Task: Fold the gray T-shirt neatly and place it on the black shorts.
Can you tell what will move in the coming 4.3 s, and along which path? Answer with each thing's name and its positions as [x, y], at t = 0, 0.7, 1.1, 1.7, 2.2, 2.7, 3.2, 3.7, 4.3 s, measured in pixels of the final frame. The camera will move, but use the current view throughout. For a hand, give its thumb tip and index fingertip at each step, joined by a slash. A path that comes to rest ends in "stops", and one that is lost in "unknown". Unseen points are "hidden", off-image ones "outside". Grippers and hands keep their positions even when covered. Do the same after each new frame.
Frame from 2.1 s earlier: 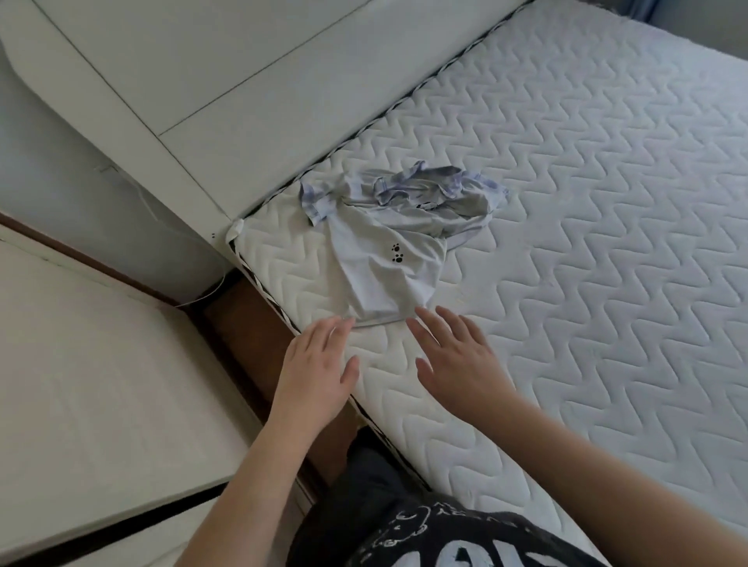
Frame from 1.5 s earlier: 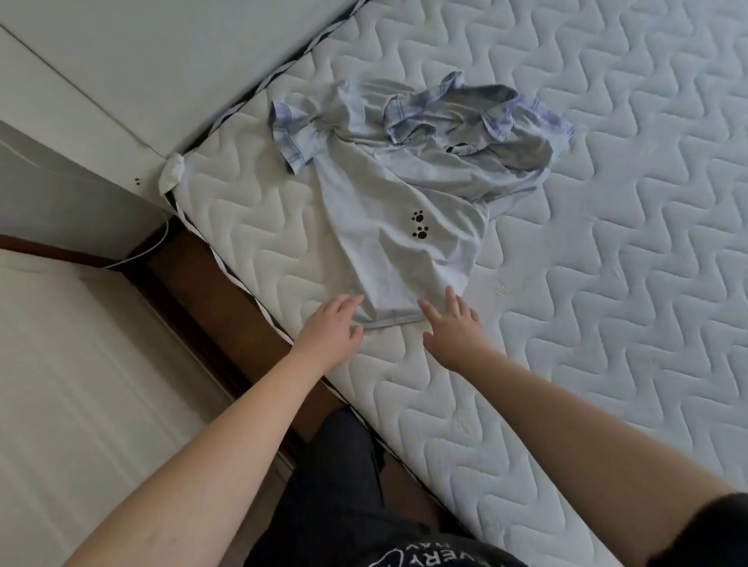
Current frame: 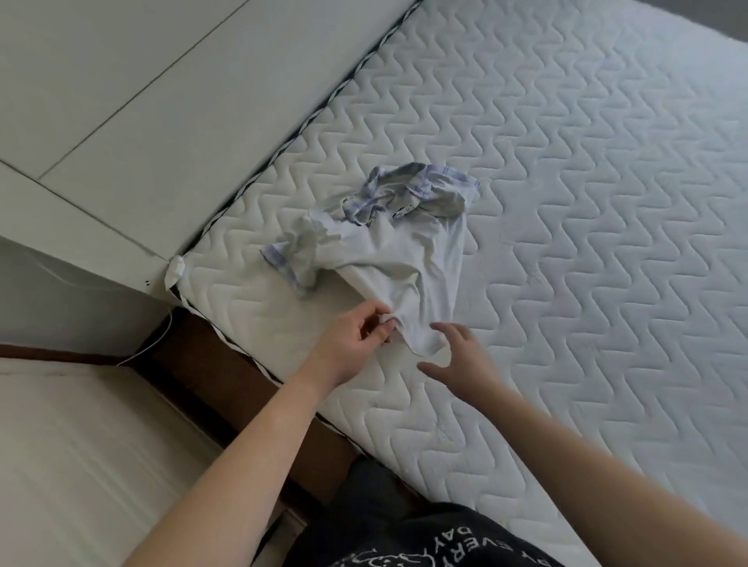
gray T-shirt with plaid collar and cuffs: [386, 248] [466, 379] [503, 389] [508, 320] [542, 314] [589, 371] [577, 382] [557, 390] [532, 339]
left hand: [393, 321]/[393, 321] [535, 426]/[513, 376] [516, 410]/[532, 412] [628, 237]/[633, 258] [629, 196]/[643, 214] outside [715, 342]/[724, 349] [700, 359]/[665, 350] [492, 342]/[506, 339]
right hand: [420, 365]/[430, 327] [558, 387]/[549, 405] [692, 380]/[657, 402] [743, 340]/[738, 313] outside outside outside outside outside

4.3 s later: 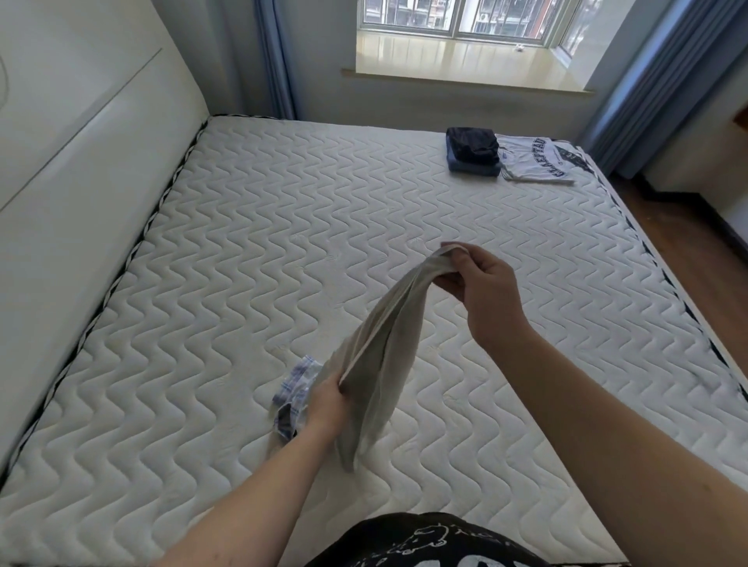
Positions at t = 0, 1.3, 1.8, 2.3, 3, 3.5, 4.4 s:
gray T-shirt with plaid collar and cuffs: [372, 368] [340, 396] [362, 374] [354, 372] [402, 397] [404, 412] [501, 128]
left hand: [339, 389]/[349, 381] [385, 331]/[382, 311] [325, 343]/[323, 353] [290, 314]/[303, 310] [329, 365]/[333, 362] [325, 449]/[333, 442] outside/[359, 0]
right hand: [453, 253]/[439, 250] [375, 323]/[385, 339] [428, 301]/[416, 300] [478, 307]/[478, 299] [563, 429]/[568, 432] [554, 441]/[551, 442] [707, 35]/[711, 25]

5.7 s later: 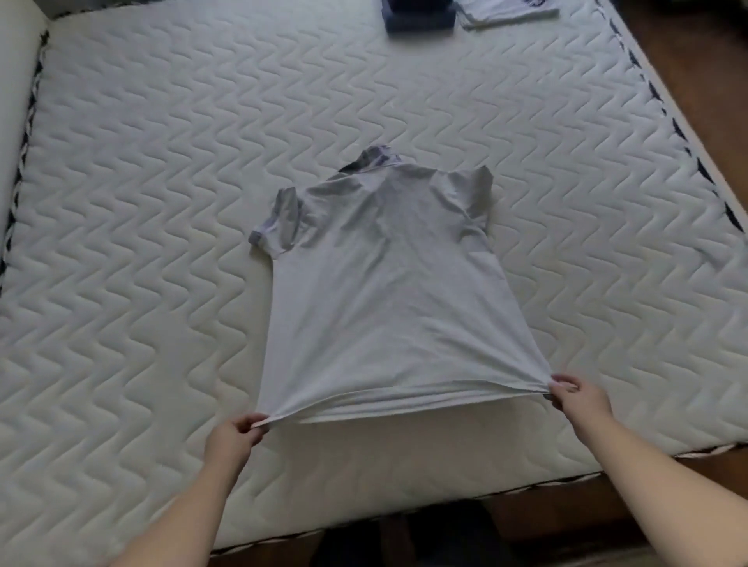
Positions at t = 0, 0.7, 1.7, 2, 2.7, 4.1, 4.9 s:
gray T-shirt with plaid collar and cuffs: [392, 286] [401, 330] [405, 332] [405, 332] [376, 324] [377, 319] [442, 304]
left hand: [257, 436]/[267, 424] [278, 513]/[289, 505] [290, 432]/[298, 426] [278, 366]/[282, 358] [258, 303]/[257, 306] [331, 302]/[329, 283] [504, 226]/[486, 206]
right hand: [550, 387]/[552, 384] [558, 459]/[567, 463] [450, 371]/[450, 357] [377, 326]/[381, 303] [279, 259]/[283, 246] [384, 249]/[385, 234] [483, 246]/[492, 249]

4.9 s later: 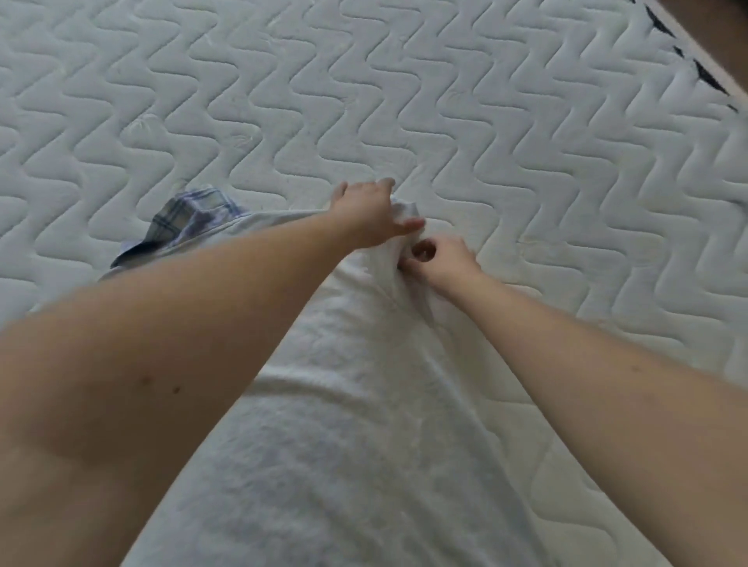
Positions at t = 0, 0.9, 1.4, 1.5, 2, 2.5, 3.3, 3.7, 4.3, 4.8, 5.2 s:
gray T-shirt with plaid collar and cuffs: [333, 392] [353, 397] [364, 387] [366, 385] [356, 382] [362, 391] [257, 487] [173, 504] [217, 480] [248, 455] [237, 457]
left hand: [422, 217]/[388, 185] [462, 218]/[438, 213] [482, 200]/[480, 203] [483, 196]/[487, 205] [482, 224]/[463, 218] [492, 244]/[483, 227] [316, 237]/[332, 230] [158, 355]/[173, 340] [268, 274]/[252, 250] [293, 212]/[292, 220] [303, 218]/[293, 209]
right hand: [394, 259]/[411, 262] [472, 301]/[478, 311] [482, 292]/[477, 312] [482, 291]/[484, 320] [479, 302]/[479, 314] [478, 303]/[477, 308] [371, 325]/[390, 348] [215, 417]/[234, 425] [313, 395]/[346, 350] [355, 369]/[377, 376] [356, 373]/[378, 369]

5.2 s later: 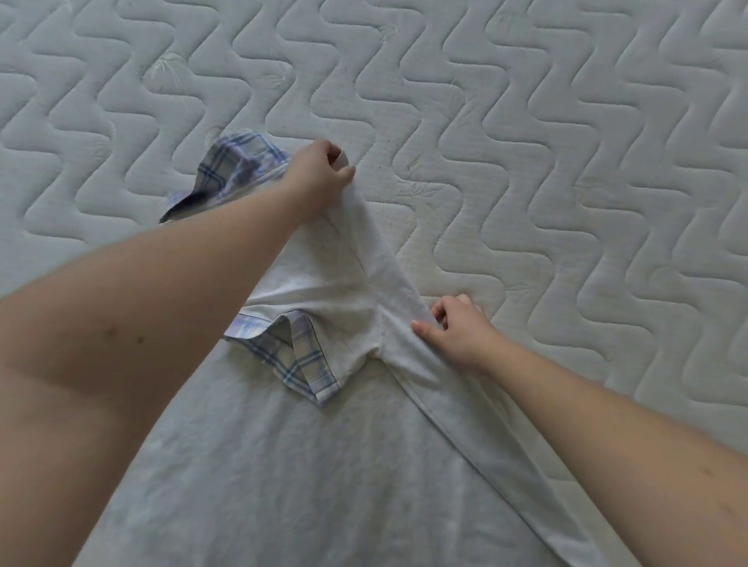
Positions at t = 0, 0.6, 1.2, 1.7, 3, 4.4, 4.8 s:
gray T-shirt with plaid collar and cuffs: [304, 403] [289, 428] [281, 443] [292, 455] [294, 456] [291, 412] [304, 412]
left hand: [349, 167]/[336, 158] [401, 376]/[400, 391] [433, 451]/[435, 448] [485, 538]/[479, 519] [422, 487]/[424, 494] [241, 303]/[215, 292] [324, 211]/[305, 194]
right hand: [410, 325]/[430, 320] [431, 364]/[455, 330] outside/[575, 514] outside outside [378, 388]/[385, 356] [392, 333]/[418, 313]

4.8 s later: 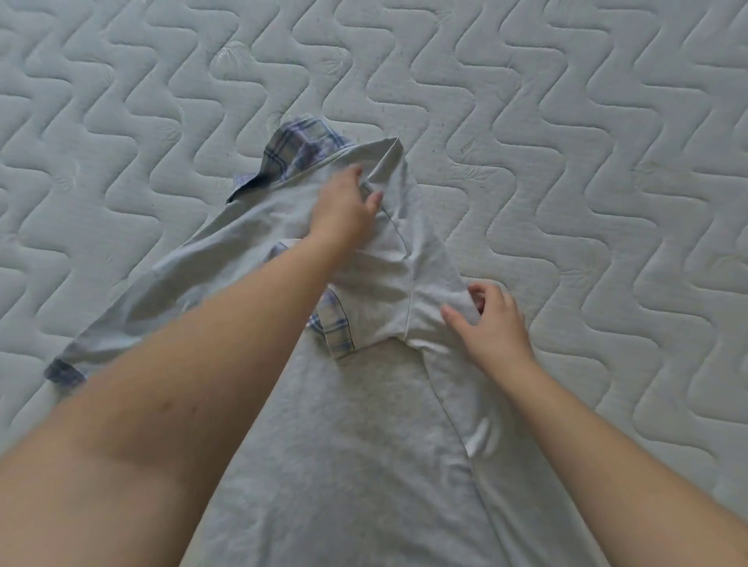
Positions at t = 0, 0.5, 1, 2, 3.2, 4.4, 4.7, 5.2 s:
gray T-shirt with plaid collar and cuffs: [356, 380] [358, 368] [355, 364] [354, 379] [353, 415] [345, 394] [345, 394] [343, 385]
left hand: [380, 191]/[360, 174] [404, 140]/[394, 148] [409, 159]/[392, 136] [460, 437]/[470, 443] outside [305, 487]/[309, 474] [183, 454]/[186, 438] [81, 380]/[90, 389]
right hand: [443, 310]/[466, 292] [467, 294]/[469, 314] [447, 312]/[466, 317] [527, 480]/[536, 479] outside [355, 440]/[355, 416] [265, 390]/[269, 364] [167, 283]/[185, 260]

